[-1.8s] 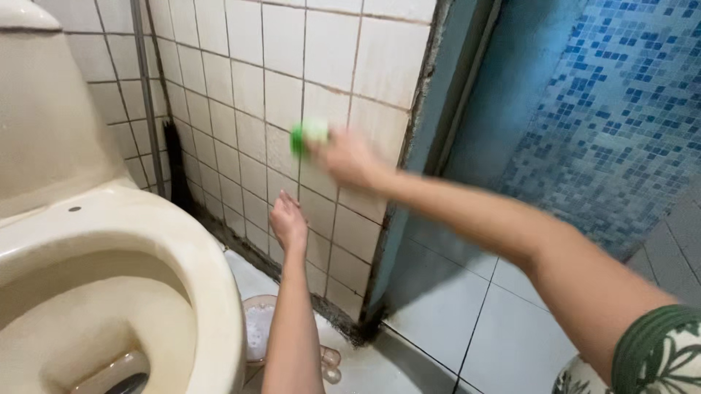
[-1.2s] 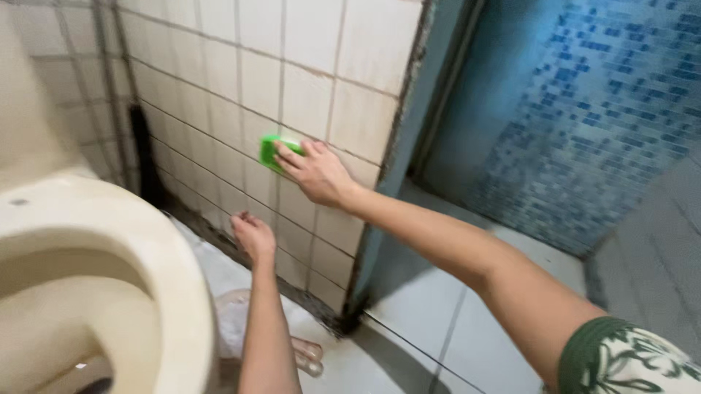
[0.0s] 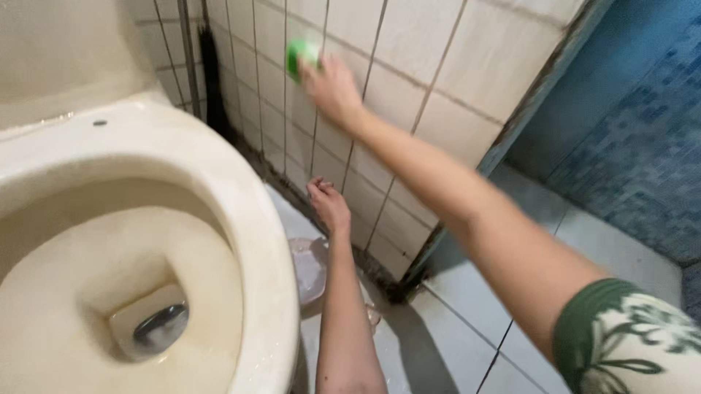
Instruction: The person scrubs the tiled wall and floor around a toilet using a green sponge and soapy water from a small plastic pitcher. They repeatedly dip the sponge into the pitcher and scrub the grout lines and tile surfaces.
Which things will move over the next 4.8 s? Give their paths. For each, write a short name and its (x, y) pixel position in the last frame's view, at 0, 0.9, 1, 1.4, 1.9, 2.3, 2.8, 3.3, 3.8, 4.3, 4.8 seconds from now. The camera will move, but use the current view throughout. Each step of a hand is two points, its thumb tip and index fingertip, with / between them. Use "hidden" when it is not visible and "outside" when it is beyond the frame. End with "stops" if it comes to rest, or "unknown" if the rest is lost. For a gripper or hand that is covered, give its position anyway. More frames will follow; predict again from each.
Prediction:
green scrub sponge: (302, 59) (379, 275) (390, 284) (351, 236) (321, 246) (312, 251) (310, 257) (307, 263) (316, 251) (325, 239) (325, 227)
small clear pink plastic pitcher: (310, 274) (310, 274) (310, 274) (310, 274) (308, 248) (329, 241) (330, 239) (317, 246) (314, 252) (304, 249) (304, 249)
left hand: (321, 185)/(320, 180) (325, 246)/(320, 250) (330, 259)/(323, 261) (337, 262)/(334, 261) (319, 270)/(311, 275) (324, 271)/(297, 258) (327, 271)/(312, 265) (307, 270)/(296, 271) (325, 277)/(303, 281) (317, 267)/(307, 261) (304, 247)/(305, 251)
right hand: (318, 83)/(304, 58) (391, 294)/(381, 281) (416, 308)/(407, 297) (363, 252)/(355, 238) (334, 254)/(329, 245) (317, 261)/(313, 253) (320, 257)/(308, 253) (320, 273)/(313, 267) (328, 268)/(323, 262) (332, 244)/(329, 238) (334, 233)/(328, 223)

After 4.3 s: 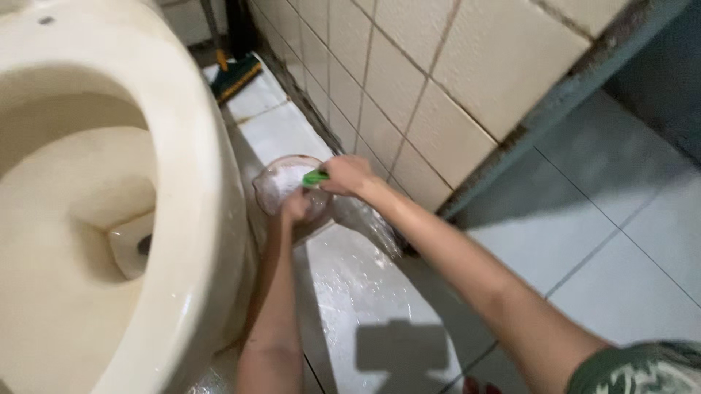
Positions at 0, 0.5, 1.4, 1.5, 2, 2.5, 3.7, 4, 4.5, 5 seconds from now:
green scrub sponge: (317, 177) (316, 163) hidden hidden hidden hidden (295, 88) (306, 110) (325, 152) (298, 96)
left hand: (318, 202)/(311, 193) (306, 178)/(309, 181) (321, 163)/(303, 156) (316, 160)/(303, 151) (301, 122)/(283, 119) (276, 118)/(259, 108) (272, 111)/(251, 99) (268, 124)/(248, 113) (283, 120)/(263, 112) (279, 119)/(260, 112)
right hand: (323, 185)/(324, 177) (323, 174)/(322, 158) (342, 148)/(343, 146) (337, 155)/(340, 155) (312, 99)/(313, 93) (293, 95)/(293, 84) (306, 116)/(304, 106) (316, 143)/(315, 128) (331, 174)/(329, 164) (310, 120)/(301, 106)

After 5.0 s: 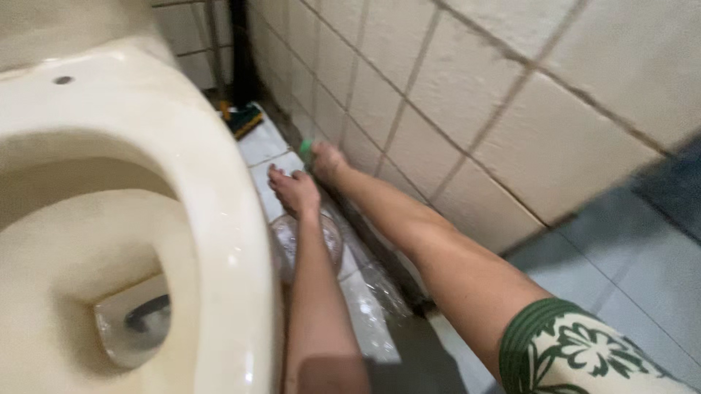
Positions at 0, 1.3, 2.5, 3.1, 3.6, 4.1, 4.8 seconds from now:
green scrub sponge: (308, 149) (321, 176) (331, 146) (396, 17) (346, 79) (303, 52) (285, 87)
left hand: (293, 173)/(273, 165) (291, 169)/(272, 162) (286, 137)/(316, 150) (386, 115)/(356, 111) (286, 87)/(305, 87) (278, 103)/(303, 108) (257, 147)/(281, 152)
right hand: (319, 172)/(310, 158) (328, 212)/(322, 194) (338, 182)/(332, 161) (420, 70)/(408, 58) (359, 113)/(346, 102) (312, 74)/(306, 61) (290, 113)/(291, 106)

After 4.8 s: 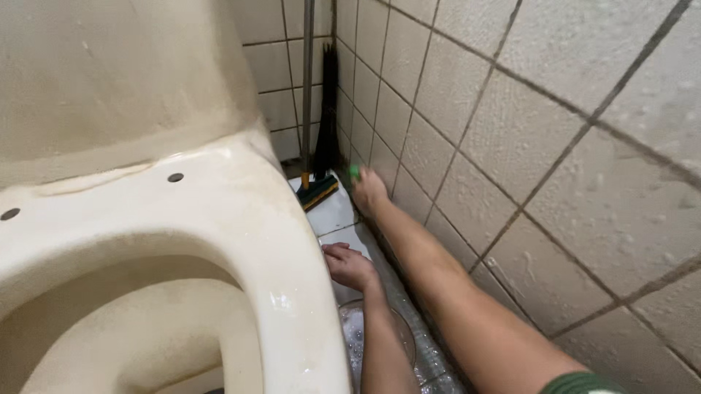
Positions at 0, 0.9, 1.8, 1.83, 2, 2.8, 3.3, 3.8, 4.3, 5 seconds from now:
green scrub sponge: (355, 173) (384, 255) (442, 360) (444, 358) (440, 355) (423, 377) (409, 366) (437, 364) outside (420, 372)
small clear pink plastic pitcher: (367, 341) (367, 341) (367, 341) (367, 341) (367, 341) (360, 367) (371, 393) outside outside outside
small flat white packet: hidden hidden hidden hidden hidden hidden (361, 367) (377, 328) (392, 350) (392, 350)
left hand: (323, 246)/(347, 249) (354, 276)/(369, 272) (381, 373)/(373, 362) (381, 372)/(373, 361) (380, 368)/(372, 357) outside (367, 364)/(374, 371) (379, 314)/(378, 315) (365, 332)/(367, 343) outside
right hand: (358, 199)/(359, 191) (381, 283)/(373, 267) (459, 379)/(448, 352) (461, 378)/(449, 351) (464, 374)/(452, 343) outside/(424, 367) outside/(417, 347) (441, 390)/(443, 358) outside outside/(431, 370)

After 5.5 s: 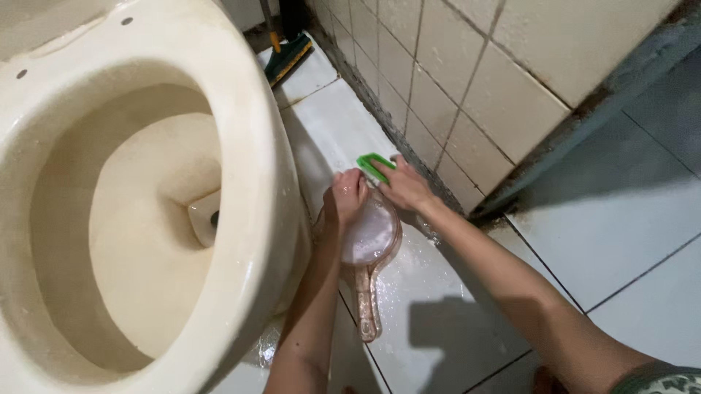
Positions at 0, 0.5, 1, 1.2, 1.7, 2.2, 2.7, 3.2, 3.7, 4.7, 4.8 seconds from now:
green scrub sponge: (376, 167) (356, 158) hidden hidden hidden (385, 162) (396, 166) (379, 134) (351, 90) (326, 52) outside
left hand: (363, 182)/(362, 182) (354, 181)/(351, 187) (364, 177)/(359, 188) (374, 179)/(367, 188) (379, 178)/(377, 181) (374, 173)/(376, 171) (383, 152)/(381, 162) (361, 158)/(360, 163) (335, 133)/(341, 134) (325, 119)/(339, 128) (331, 116)/(345, 138)
right hand: (381, 185)/(373, 162) (370, 166)/(357, 155) (406, 178)/(404, 166) (427, 207)/(424, 197) (411, 182)/(403, 172) (392, 174)/(387, 161) (409, 203)/(397, 176) (387, 171)/(383, 150) (356, 124)/(353, 105) (338, 76)/(336, 66) (332, 41)/(327, 26)

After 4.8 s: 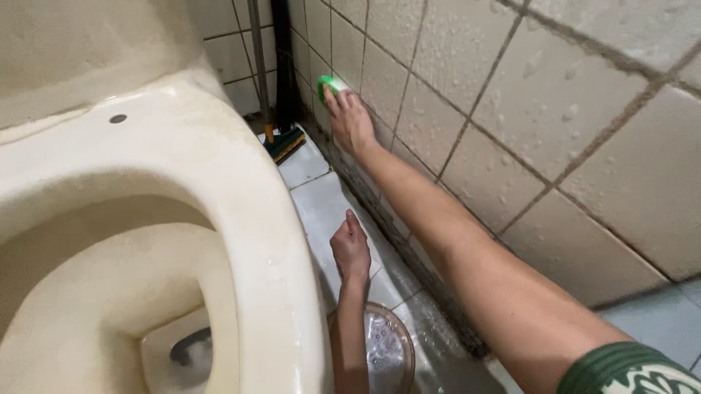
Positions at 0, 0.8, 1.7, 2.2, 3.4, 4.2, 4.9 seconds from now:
green scrub sponge: (330, 90) (377, 74) (393, 182) (401, 224) (418, 297) (375, 264) (397, 196)
left hand: (348, 213)/(360, 236) (378, 204)/(393, 220) (358, 195)/(379, 208) (361, 219)/(376, 221) (330, 254)/(342, 253) (327, 271)/(326, 262) (359, 238)/(367, 237)
right hand: (344, 134)/(339, 119) (385, 111)/(375, 86) (398, 204)/(386, 181) (413, 250)/(401, 226) (438, 325)/(418, 296) (381, 283)/(364, 256) (419, 238)/(415, 226)

